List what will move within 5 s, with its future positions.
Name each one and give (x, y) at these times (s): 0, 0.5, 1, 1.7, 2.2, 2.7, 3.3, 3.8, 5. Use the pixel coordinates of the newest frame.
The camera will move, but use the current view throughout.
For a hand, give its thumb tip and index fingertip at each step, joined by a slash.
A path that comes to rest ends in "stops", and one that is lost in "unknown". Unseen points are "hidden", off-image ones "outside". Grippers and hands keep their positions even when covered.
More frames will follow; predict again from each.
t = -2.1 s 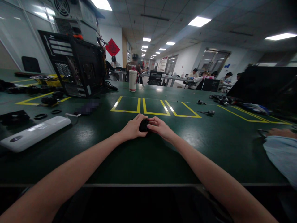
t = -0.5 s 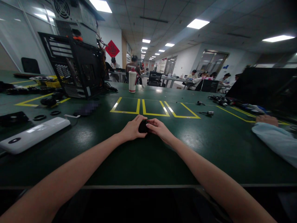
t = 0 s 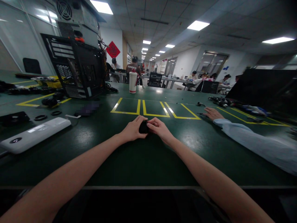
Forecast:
right hand: (148, 124)/(149, 124) (149, 126)/(149, 124) (148, 129)/(149, 124) (148, 125)/(149, 124) (148, 127)/(149, 123) (148, 131)/(149, 124) (147, 131)/(149, 124) (148, 128)/(149, 123) (148, 125)/(147, 122)

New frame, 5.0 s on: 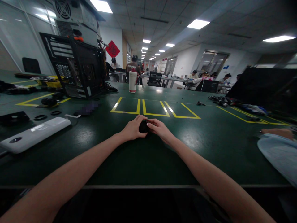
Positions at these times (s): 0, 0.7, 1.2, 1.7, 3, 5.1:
black plastic housing: (143, 127) (143, 126) (141, 122) (144, 118) (151, 120) (68, 168)
black threaded ring: hidden hidden (147, 124) (155, 123) (157, 123) hidden
left hand: (148, 134)/(148, 120) (147, 133)/(148, 120) (146, 128)/(144, 118) (148, 121)/(145, 112) (155, 128)/(153, 115) (70, 167)/(78, 151)
right hand: (148, 125)/(147, 122) (148, 128)/(147, 122) (150, 126)/(148, 122) (154, 125)/(154, 120) (157, 125)/(156, 119) unknown

